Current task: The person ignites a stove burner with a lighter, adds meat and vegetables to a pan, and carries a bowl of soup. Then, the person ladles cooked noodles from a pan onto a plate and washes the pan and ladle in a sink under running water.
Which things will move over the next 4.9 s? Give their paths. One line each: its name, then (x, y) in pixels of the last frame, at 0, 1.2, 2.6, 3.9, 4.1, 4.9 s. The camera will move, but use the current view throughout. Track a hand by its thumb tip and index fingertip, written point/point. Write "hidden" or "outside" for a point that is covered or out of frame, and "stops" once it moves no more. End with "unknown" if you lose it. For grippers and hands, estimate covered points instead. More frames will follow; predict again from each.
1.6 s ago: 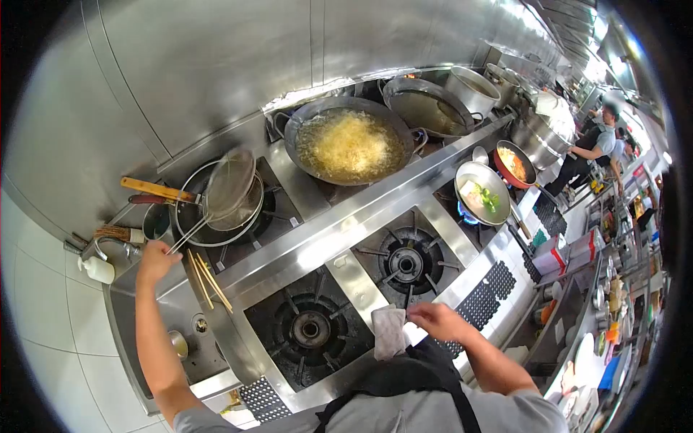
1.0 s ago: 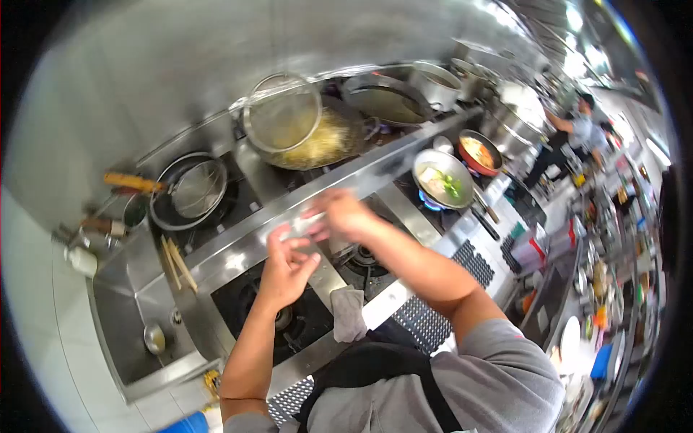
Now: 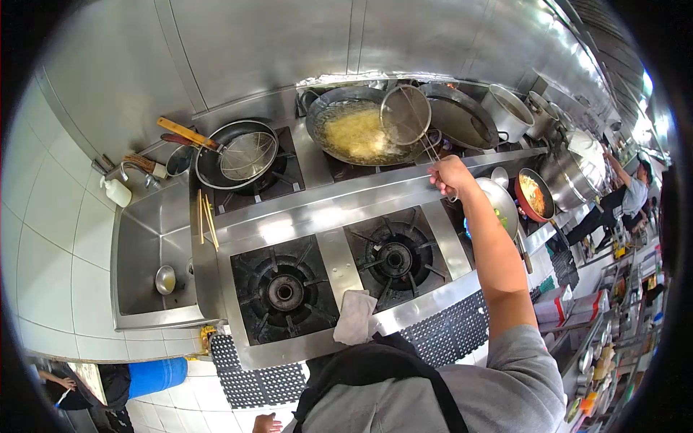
fine mesh skimmer with wire handle: (406, 117) (365, 121) hidden hidden hidden hidden
left hand: (274, 411)/(278, 412) (269, 395)/(271, 397) (401, 360)/(401, 359) outside outside outside
right hand: (433, 168)/(432, 176) (423, 175)/(429, 182) (508, 379)/(501, 375) outside outside outside

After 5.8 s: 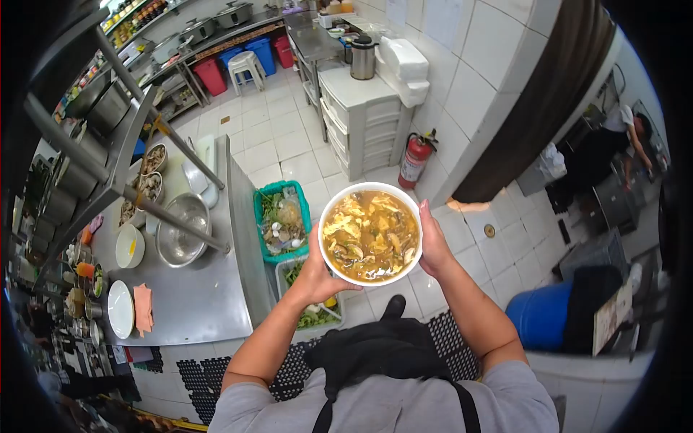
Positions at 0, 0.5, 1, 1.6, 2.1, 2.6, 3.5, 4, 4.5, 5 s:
white bowl of soup: (370, 234) (380, 113) (334, 54) (312, 27) (308, 31) (309, 32) (313, 31) hidden hidden hidden
left hand: (364, 289)/(328, 218) (385, 172)/(342, 127) (340, 98)/(314, 71) (313, 54)/(299, 40) (305, 49)/(303, 38) (304, 51)/(305, 38) (317, 74)/(333, 77) (368, 118)/(380, 128) (462, 214)/(465, 226) (500, 311)/(499, 317)
right hand: (424, 202)/(394, 205) (414, 105)/(390, 115) (367, 58)/(349, 68) (338, 33)/(326, 39) (334, 39)/(329, 44) (331, 35)/(330, 42) (355, 105)/(353, 111) (359, 184)/(359, 186) (361, 257)/(362, 255) (426, 376)/(426, 370)

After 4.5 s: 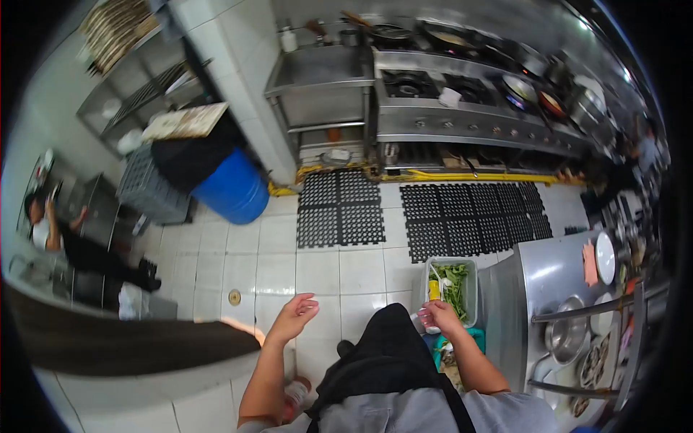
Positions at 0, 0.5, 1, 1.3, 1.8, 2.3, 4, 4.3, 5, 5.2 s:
left hand: (314, 307)/(312, 296) (313, 199)/(312, 196) (295, 107)/(298, 110) (314, 61)/(316, 63) (315, 44)/(317, 51) (302, 37)/(311, 36) (358, 55)/(357, 56) (425, 98)/(428, 102) (534, 150)/(533, 153) (544, 152)/(541, 153)
right hand: (427, 304)/(422, 307) (397, 179)/(394, 184) (364, 119)/(364, 128) (360, 96)/(360, 105) (339, 51)/(341, 56) (325, 41)/(325, 45) (369, 242)/(368, 245) (427, 241)/(425, 248) (537, 212)/(534, 215) (555, 173)/(553, 178)

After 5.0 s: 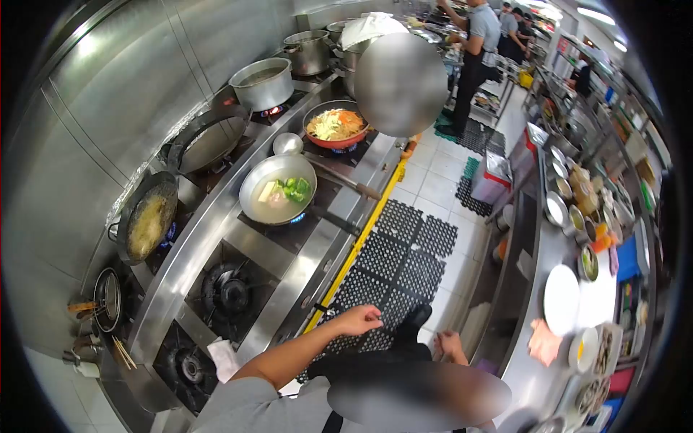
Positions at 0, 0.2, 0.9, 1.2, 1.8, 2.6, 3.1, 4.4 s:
long steel ladle: (325, 169) (325, 169) (330, 143) (346, 96) (360, 111) (366, 112) (361, 98) (358, 90)
left hand: (380, 324)/(379, 316) (392, 288)/(387, 284) (398, 204)/(393, 206) (393, 159)/(390, 164) (388, 127)/(393, 130) stops
right hand: (437, 333)/(436, 335) (423, 252)/(424, 256) (374, 165)/(377, 168) (395, 106)/(387, 110) (407, 98)/(399, 97) (412, 89)/(400, 88) (411, 91)/(405, 89) (408, 68)/(394, 67)

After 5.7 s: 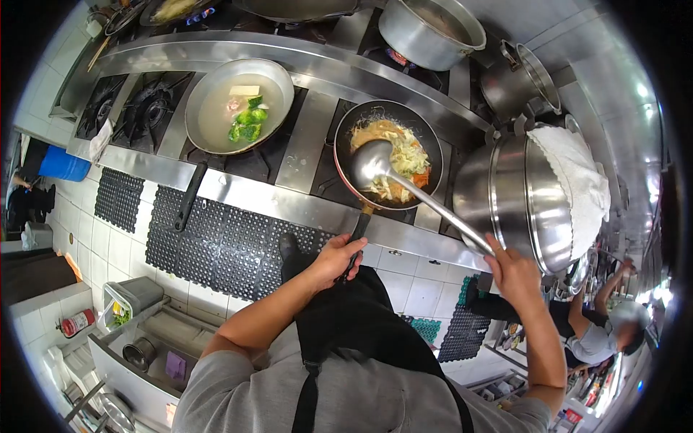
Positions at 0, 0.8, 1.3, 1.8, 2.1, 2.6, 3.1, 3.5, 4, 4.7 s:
long steel ladle: (426, 199) (454, 202) (475, 194) (457, 210) (473, 217) (475, 201) (456, 198) (438, 222) (448, 219) (442, 220)
left hand: (365, 240)/(359, 249) (363, 238)/(360, 247) (373, 246)/(368, 254) (378, 239)/(374, 250) (377, 239)/(373, 248) (378, 239)/(373, 249) (354, 189)/(349, 185) (361, 155)/(356, 152) (429, 140)/(420, 139) outside/(504, 424)
right hand: (493, 262)/(493, 237) (530, 251)/(518, 223) (537, 270)/(535, 251) (513, 271)/(516, 255) (527, 273)/(531, 255) (525, 257)/(529, 237) (481, 291)/(479, 288) (448, 301)/(442, 296) (452, 297)/(448, 290) (454, 294)/(448, 296)

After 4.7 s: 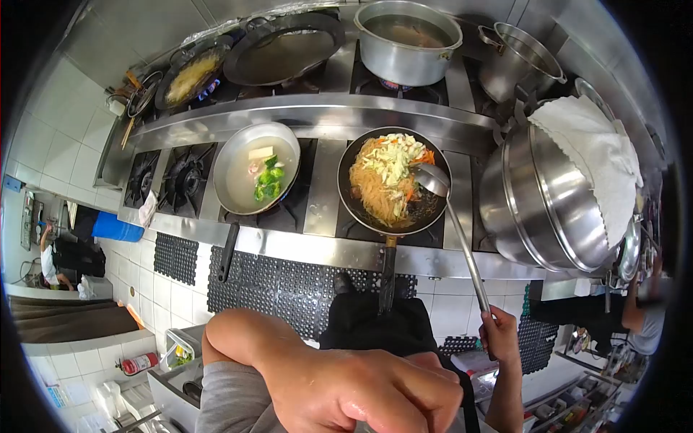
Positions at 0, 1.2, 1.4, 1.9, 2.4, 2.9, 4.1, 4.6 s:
long steel ladle: (461, 238) (462, 223) (462, 215) (431, 205) (423, 195) (449, 212) (285, 334) (212, 381)
red frying pan of noodles and vegetables: (393, 181) (393, 181) (393, 181) (394, 182) (394, 184) (395, 183) (270, 338) (234, 379)
left hand: outside (340, 281)/(363, 288) (345, 277)/(355, 281) (399, 277)/(399, 285) (401, 279)/(400, 287) (407, 267)/(401, 274) (345, 409)/(340, 416) (301, 429)/outside
right hand: (483, 314)/(479, 316) (487, 314)/(483, 314) (479, 313)/(479, 310) (446, 283)/(455, 277) (449, 274)/(459, 261) (483, 300)/(489, 287) (374, 320)/(352, 311) (221, 350)/(204, 361)

